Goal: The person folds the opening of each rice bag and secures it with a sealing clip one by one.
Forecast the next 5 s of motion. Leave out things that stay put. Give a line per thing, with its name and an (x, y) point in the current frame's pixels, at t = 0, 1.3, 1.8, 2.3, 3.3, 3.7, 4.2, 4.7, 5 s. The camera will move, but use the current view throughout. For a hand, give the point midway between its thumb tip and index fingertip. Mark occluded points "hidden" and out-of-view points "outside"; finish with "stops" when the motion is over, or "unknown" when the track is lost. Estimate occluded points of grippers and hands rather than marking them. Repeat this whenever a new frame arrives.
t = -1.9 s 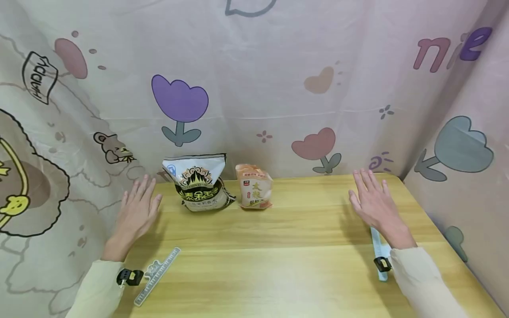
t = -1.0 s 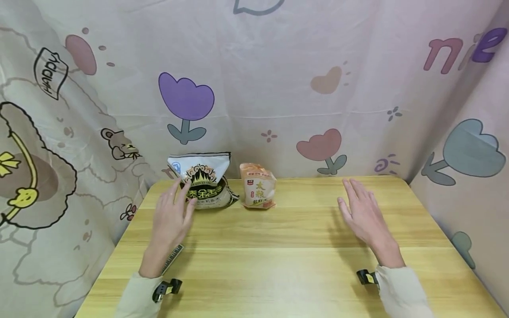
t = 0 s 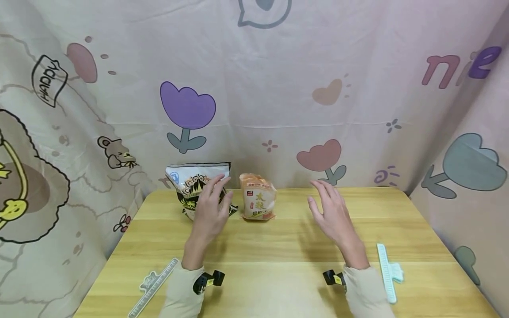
small orange and white rice bag: (258, 198) (257, 198) (258, 198) (257, 201) (263, 210) (276, 226) (283, 242) (278, 240) (278, 239)
left hand: (225, 185) (243, 177) (245, 179) (245, 183) (250, 199) (263, 212) (271, 219) (266, 217) (266, 217)
right hand: (306, 190) (257, 177) (254, 178) (258, 184) (267, 199) (276, 212) (285, 223) (280, 219) (280, 220)

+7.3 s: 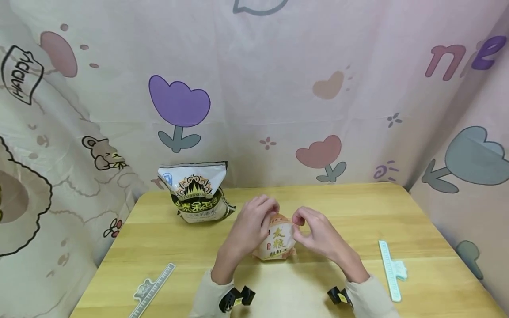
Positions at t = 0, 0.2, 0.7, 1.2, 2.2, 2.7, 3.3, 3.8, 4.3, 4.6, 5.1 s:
right hand: (291, 229) (283, 225) (281, 227) (288, 230) (272, 220) (273, 219) (280, 223) (297, 234) (277, 219) (277, 223) (291, 233)

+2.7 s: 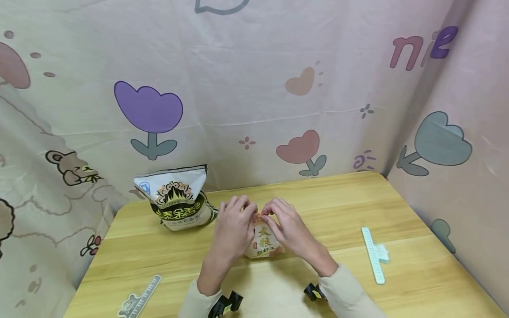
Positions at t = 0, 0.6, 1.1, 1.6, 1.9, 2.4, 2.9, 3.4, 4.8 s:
right hand: (257, 219) (264, 222) (283, 231) (260, 218) (261, 222) (277, 230) (278, 231) (295, 224) (377, 250)

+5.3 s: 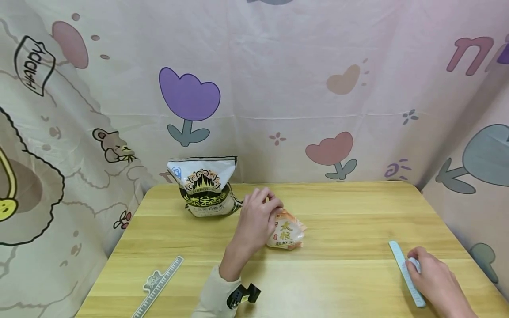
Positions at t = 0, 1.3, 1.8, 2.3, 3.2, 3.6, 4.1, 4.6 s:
light teal sealing clip: (407, 272) (416, 276) (417, 273) (411, 260) (396, 234) (388, 229) (377, 229) (372, 228)
right hand: (408, 262) (418, 270) (418, 270) (409, 255) (394, 231) (386, 228) (375, 229) (368, 227)

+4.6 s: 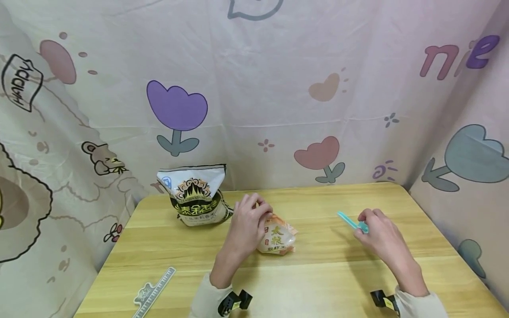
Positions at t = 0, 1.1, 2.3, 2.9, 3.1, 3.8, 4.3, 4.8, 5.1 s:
light teal sealing clip: (359, 229) (335, 214) (315, 212) (305, 212) (301, 212) (295, 218) (291, 221) (289, 221) (287, 218)
left hand: (268, 216) (266, 216) (267, 215) (266, 215) (267, 216) (266, 216) (263, 213) (255, 210) (255, 211)
right hand: (356, 229) (335, 217) (316, 215) (306, 215) (303, 214) (299, 214) (293, 216) stops

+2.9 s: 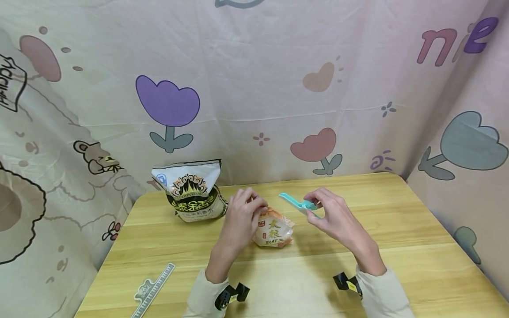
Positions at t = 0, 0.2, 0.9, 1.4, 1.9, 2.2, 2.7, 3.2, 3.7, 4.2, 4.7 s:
light teal sealing clip: (301, 205) (298, 206) (292, 211) (287, 215) (286, 214) (284, 212) (281, 213) (277, 213) (276, 212) stops
left hand: (263, 210) (263, 210) (262, 210) (259, 208) (251, 205) (252, 206) (252, 206) (252, 205) stops
right hand: (303, 208) (300, 207) (296, 207) (289, 210) (288, 209) (286, 209) (284, 209) (280, 210) (280, 208) (278, 209) (275, 210)

